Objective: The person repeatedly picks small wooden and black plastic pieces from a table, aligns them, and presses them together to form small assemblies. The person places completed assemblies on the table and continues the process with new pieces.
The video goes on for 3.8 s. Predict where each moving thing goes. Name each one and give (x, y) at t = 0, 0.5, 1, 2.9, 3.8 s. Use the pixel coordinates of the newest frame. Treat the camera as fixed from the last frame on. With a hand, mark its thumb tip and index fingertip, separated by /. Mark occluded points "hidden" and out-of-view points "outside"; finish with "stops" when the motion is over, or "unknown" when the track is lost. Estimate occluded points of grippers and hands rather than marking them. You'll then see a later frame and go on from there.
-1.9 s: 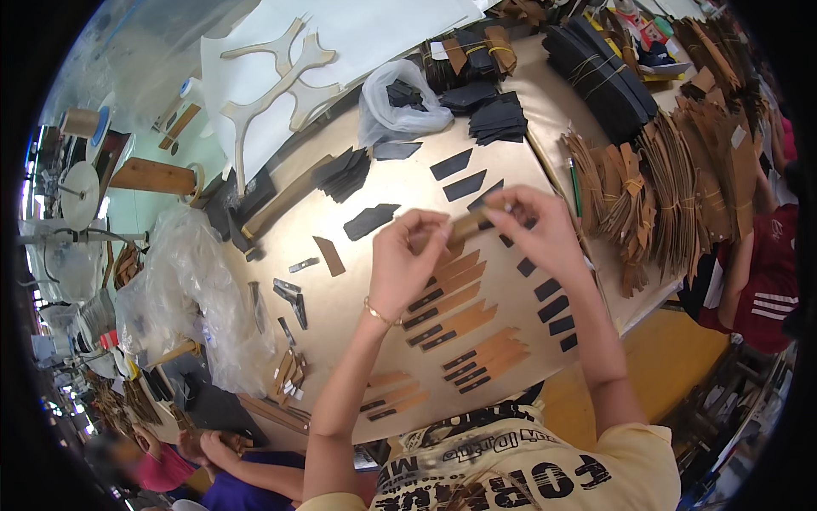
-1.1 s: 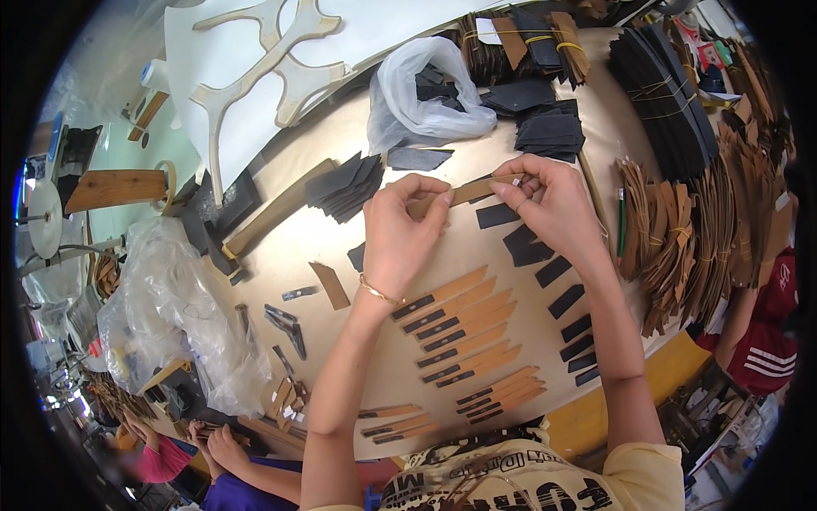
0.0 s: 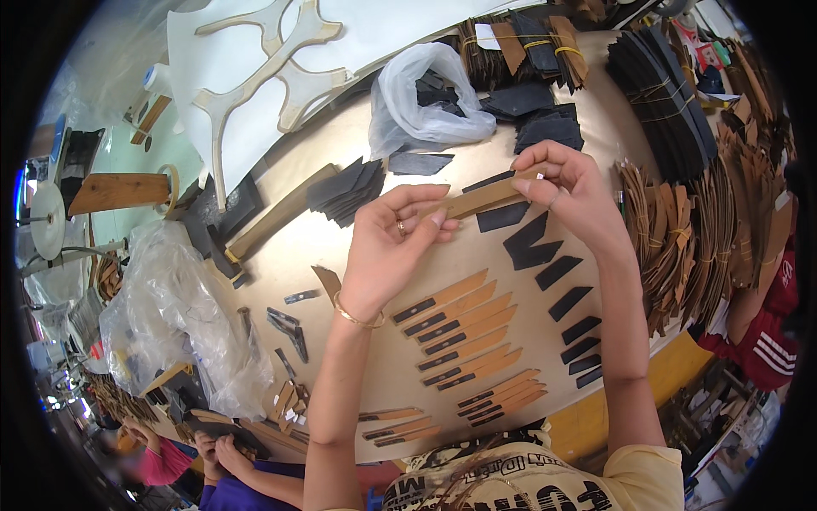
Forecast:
tan strip with white label: (483, 198) (456, 266) (296, 322) (297, 251) (297, 251)
tan strip with white label: hidden hidden hidden (442, 370) (486, 194)
left hand: (442, 211)/(444, 190) (408, 301)/(406, 266) (270, 379)/(260, 361) (419, 379)/(422, 366) (454, 203)/(452, 198)
right hand: (518, 185)/(514, 171) (502, 263)/(489, 236) (324, 330)/(316, 315) (465, 379)/(458, 362) (505, 195)/(509, 154)

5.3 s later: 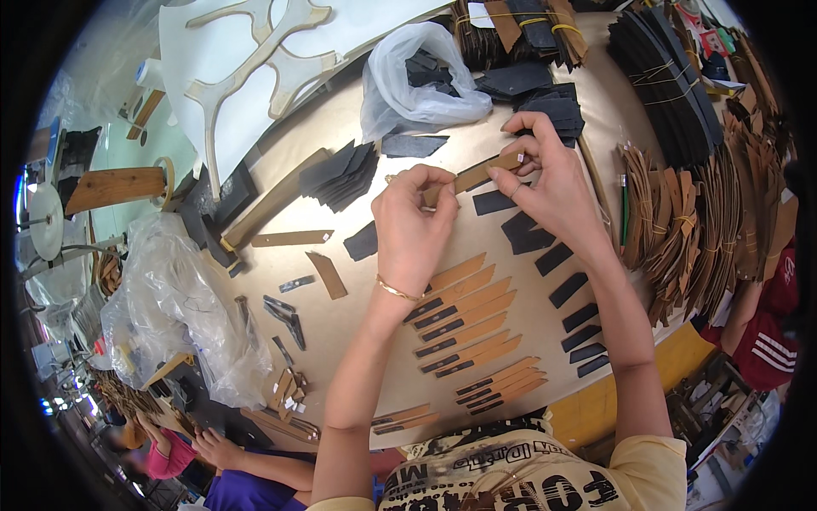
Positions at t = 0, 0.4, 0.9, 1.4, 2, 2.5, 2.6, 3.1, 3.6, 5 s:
left hand: (445, 187)/(445, 182) (446, 189)/(450, 182) (450, 192)/(455, 184) (447, 192)/(452, 183) (455, 210)/(456, 194) (456, 210)/(457, 198) (455, 209)/(457, 199) (455, 209)/(457, 199) (454, 208)/(457, 196) (464, 230)/(473, 186)
right hand: (498, 171)/(510, 133) (498, 172)/(511, 133) (498, 170)/(513, 134) (495, 169)/(513, 137) (506, 176)/(517, 129) (510, 167)/(533, 127) (511, 167)/(535, 128) (510, 167)/(533, 131) (522, 178)/(519, 147) (485, 173)/(498, 154)

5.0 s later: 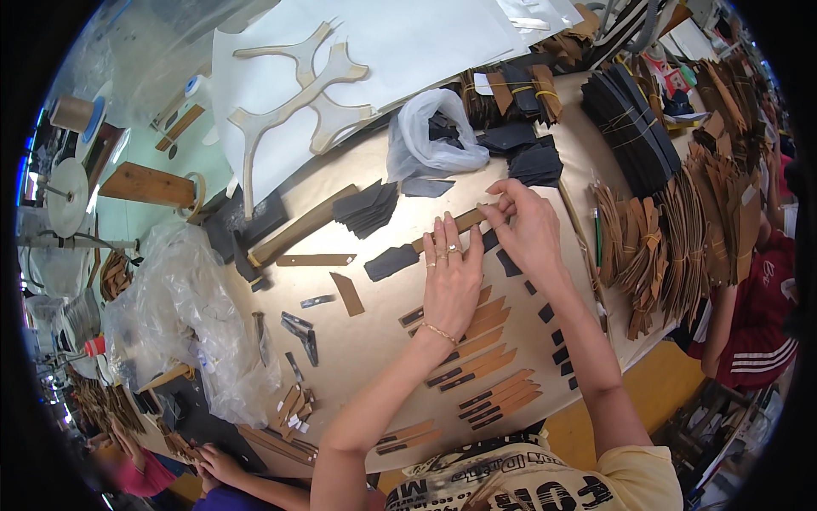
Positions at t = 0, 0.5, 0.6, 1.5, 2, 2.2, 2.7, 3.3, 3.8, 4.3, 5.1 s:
tan strip with white label: (462, 224) (463, 222) (462, 223) (463, 221) (454, 226) (469, 209) (474, 212) (477, 207) (489, 193) (481, 203) (477, 205)
small white paper piece: hidden hidden hidden hidden hidden hidden hidden hidden (220, 321) (211, 341) (435, 229)
left hand: (464, 262)/(471, 225) (465, 263)/(472, 225) (464, 263)/(472, 225) (454, 254)/(455, 220) (445, 229)/(438, 229) (455, 210)/(453, 213) (460, 224)/(453, 226) (456, 221)/(446, 221) (214, 323)/(209, 323) (204, 350)/(197, 341) (417, 231)/(418, 229)
right hand: (483, 212)/(493, 197) (490, 206)/(508, 184) (490, 205)/(510, 182) (494, 231)/(481, 211) (458, 246)/(455, 218) (462, 226)/(465, 207) (479, 215)/(472, 204) (487, 192)/(482, 183) (494, 184)/(487, 173) (484, 196)/(481, 180) (474, 200)/(473, 185)

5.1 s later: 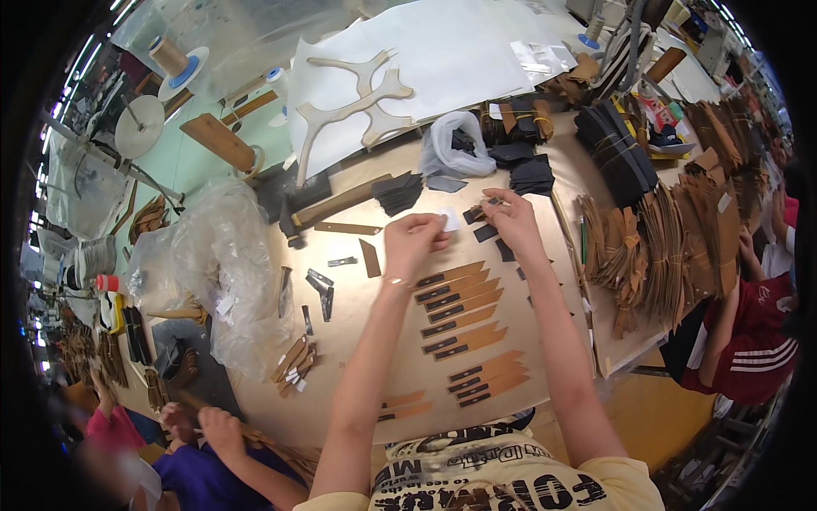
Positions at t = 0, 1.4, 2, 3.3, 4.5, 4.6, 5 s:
tan strip with white label: (485, 210) (477, 208) (342, 346) hidden hidden hidden hidden
tan strip with white label: hidden hidden hidden (449, 269) (542, 328) (538, 315) (534, 302)
left hand: (434, 217)/(434, 219) (346, 337)/(345, 324) (323, 356)/(322, 347) (438, 274)/(434, 263) (527, 338)/(524, 327) (523, 329)/(519, 319) (516, 316)/(510, 310)
right hand: (483, 204)/(483, 194) (489, 205)/(489, 185) (368, 351)/(365, 327) (463, 268)/(467, 259) (560, 319)/(568, 300) (557, 308)/(564, 285) (551, 292)/(559, 271)

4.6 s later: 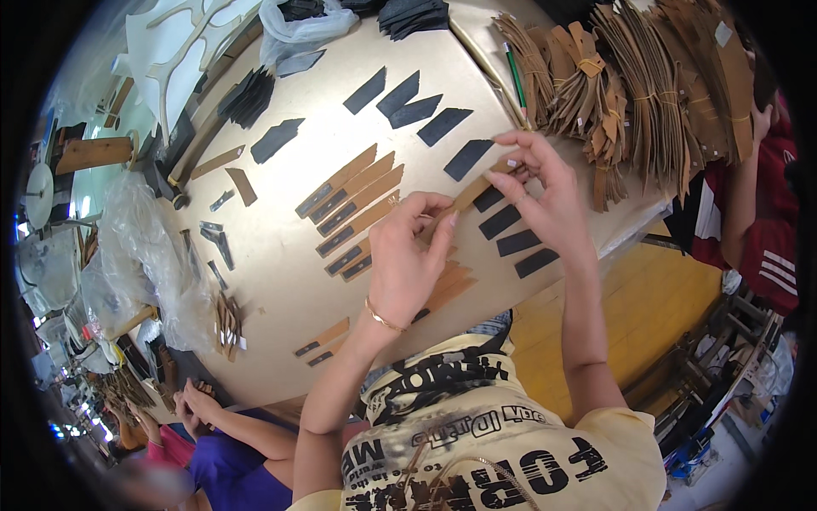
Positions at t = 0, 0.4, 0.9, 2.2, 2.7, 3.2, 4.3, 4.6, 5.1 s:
tan strip with white label: (470, 193) (461, 175) (463, 169) (462, 169) (463, 169) (464, 170) (459, 156) (462, 151) (470, 162)
left hand: (452, 216)/(445, 203) (440, 199)/(432, 192) (443, 196)/(441, 186) (445, 204)/(450, 182) (444, 215)/(447, 184) (446, 214)/(447, 185) (421, 159)/(421, 148) (441, 170)/(444, 166) (444, 171)/(441, 168)
right hand: (495, 178)/(500, 144) (482, 156)/(489, 125) (486, 149)/(499, 118) (480, 152)/(501, 125) (491, 149)/(505, 119) (489, 155)/(499, 125) (460, 169)/(465, 159) (460, 164)/(469, 154) (482, 154)/(488, 148)

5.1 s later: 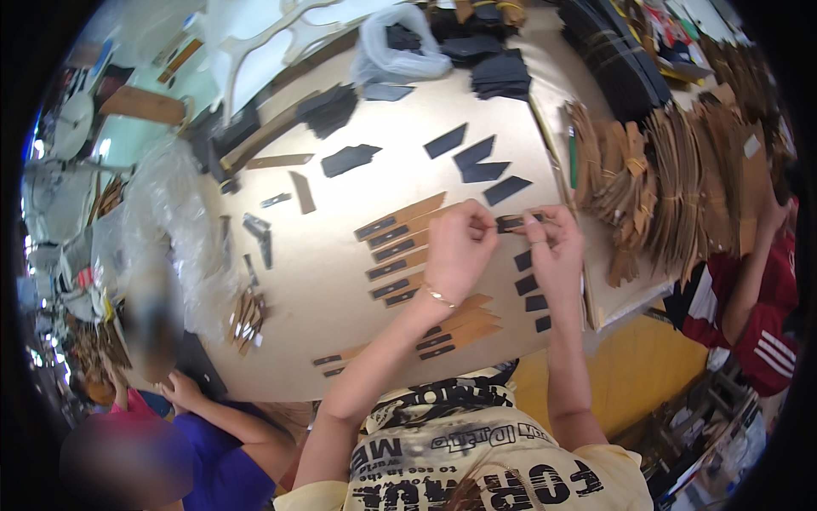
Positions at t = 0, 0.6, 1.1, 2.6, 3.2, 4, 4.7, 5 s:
tan strip with white label: (516, 224) (532, 214) (538, 205) (518, 212) (516, 215) (519, 216) (472, 217) (506, 210)
black angled piece: (509, 224) (522, 214) (527, 205) (507, 214) (506, 216) (511, 218) hidden hidden
small white paper piece: hidden hidden hidden (173, 240) (228, 202) (499, 221) (438, 235) (348, 333)
left hand: (492, 227)/(490, 223) (188, 262)/(184, 258) (174, 260)/(176, 268) (164, 242)/(161, 247) (223, 215)/(232, 212) (489, 219)/(484, 234) (427, 224)/(429, 209) (336, 331)/(342, 309)
right hand: (528, 219)/(532, 214) (542, 203)/(542, 205) (546, 197)/(548, 195) (526, 206)/(530, 206) (524, 210)/(528, 207) (519, 212)/(525, 212) (511, 239)/(499, 220) (525, 217)/(535, 198)

